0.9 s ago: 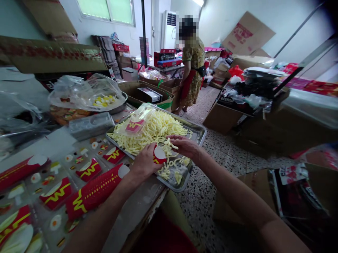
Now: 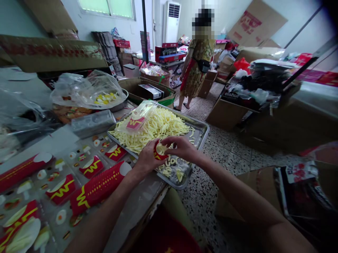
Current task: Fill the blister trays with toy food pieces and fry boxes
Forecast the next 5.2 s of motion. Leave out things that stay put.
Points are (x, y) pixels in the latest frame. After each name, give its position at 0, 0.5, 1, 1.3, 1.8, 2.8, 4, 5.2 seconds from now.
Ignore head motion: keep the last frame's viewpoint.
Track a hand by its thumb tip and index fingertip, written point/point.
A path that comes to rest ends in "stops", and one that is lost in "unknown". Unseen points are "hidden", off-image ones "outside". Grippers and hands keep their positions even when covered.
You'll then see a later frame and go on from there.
red toy fry box: (160, 150) (158, 148) (154, 151) (161, 153) (165, 149) (159, 148) (147, 145) (155, 158)
small bunch of yellow toy fries: hidden hidden (186, 146) (184, 151) (166, 146) hidden hidden hidden
left hand: (165, 158)/(160, 140) (163, 154)/(158, 136) (160, 159)/(154, 139) (166, 161)/(163, 141) (169, 155)/(164, 138) (165, 154)/(158, 137) (156, 152)/(146, 134) (160, 167)/(155, 147)
right hand: (165, 152)/(161, 145) (167, 141)/(167, 138) (184, 148)/(182, 148) (188, 152)/(186, 153) (165, 146)/(165, 146) (180, 158)/(175, 155) (169, 163)/(167, 161) (161, 157)/(159, 155)

